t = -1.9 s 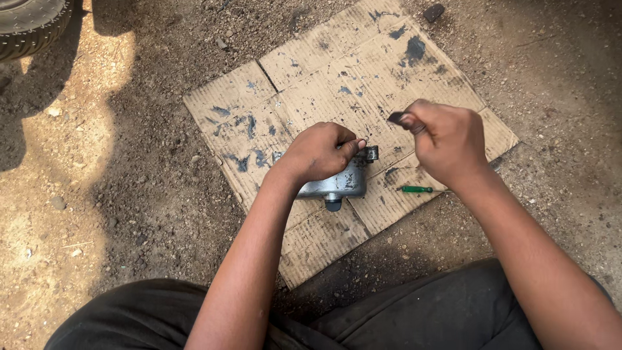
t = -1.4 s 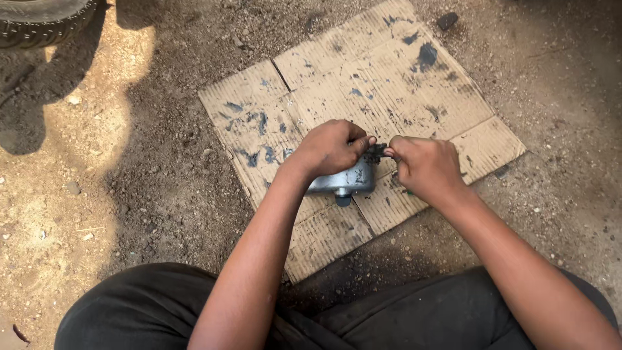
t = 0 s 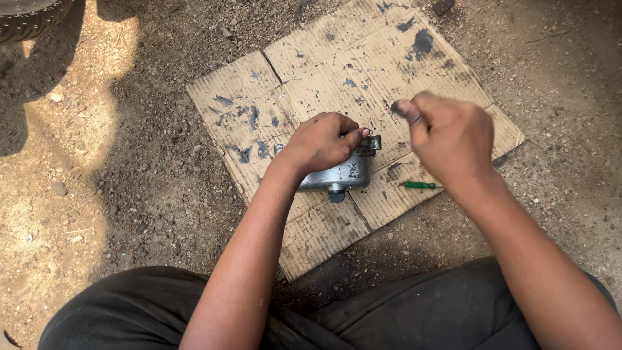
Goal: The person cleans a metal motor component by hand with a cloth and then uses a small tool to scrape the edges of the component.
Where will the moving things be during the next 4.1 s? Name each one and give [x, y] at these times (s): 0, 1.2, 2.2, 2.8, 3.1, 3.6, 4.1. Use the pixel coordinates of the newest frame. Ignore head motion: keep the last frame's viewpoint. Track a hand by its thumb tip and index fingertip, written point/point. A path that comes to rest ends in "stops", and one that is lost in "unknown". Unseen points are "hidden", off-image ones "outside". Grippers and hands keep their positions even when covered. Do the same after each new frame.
flat metal scraper blade: [398, 108] [384, 125] [390, 145] stops
small green-handled screwdriver: [413, 185] [413, 185] hidden [399, 107] [398, 96] [396, 96] [393, 98]
right hand: [403, 111]/[403, 123] [398, 126]/[398, 136] [414, 171]/[408, 149] [399, 117]/[406, 80] [390, 105]/[409, 69] [387, 105]/[396, 71] [386, 106]/[392, 76]

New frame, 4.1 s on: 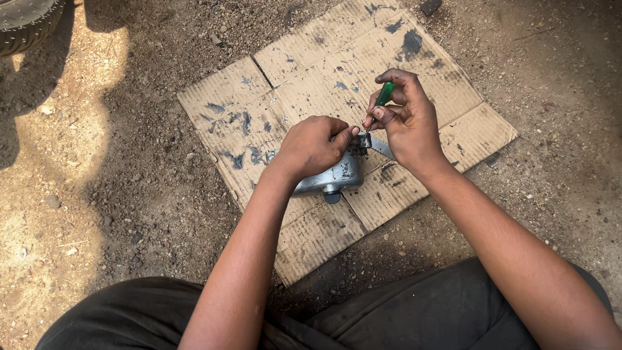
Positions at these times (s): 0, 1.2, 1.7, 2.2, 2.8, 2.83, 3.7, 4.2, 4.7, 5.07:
small green-handled screwdriver: [381, 102] [387, 101] [376, 115] [390, 97] [439, 73] [426, 80] [379, 115] [388, 105] [387, 108] [394, 102]
right hand: [374, 110]/[379, 80] [379, 106]/[388, 80] [372, 111]/[375, 85] [383, 96]/[395, 68] [423, 74]/[446, 49] [411, 80]/[433, 56] [371, 121]/[377, 96] [378, 111]/[390, 87] [379, 112]/[390, 89] [385, 105]/[399, 81]

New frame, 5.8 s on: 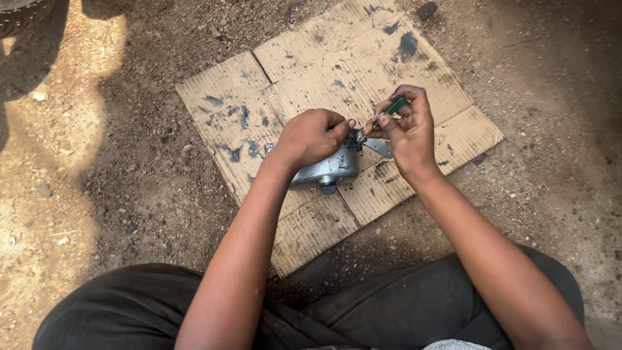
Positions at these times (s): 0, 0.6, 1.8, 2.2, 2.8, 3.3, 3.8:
silver metal motor cover: [323, 160] [347, 148] [347, 157] [349, 162] [340, 174] [358, 160] [338, 161]
small green-handled screwdriver: [390, 111] [466, 84] [436, 104] [412, 119] [392, 152] [414, 113] [408, 113]
left hand: [355, 124]/[347, 136] [282, 74]/[292, 123] [286, 78]/[295, 126] [291, 82]/[297, 128] [362, 117]/[328, 151] [375, 115]/[337, 148] [396, 159]/[353, 172]
right hand: [386, 106]/[400, 84] [466, 80]/[483, 67] [436, 96]/[442, 83] [407, 114]/[406, 106] [385, 151]/[392, 145] [405, 107]/[410, 98] [411, 97]/[413, 91]

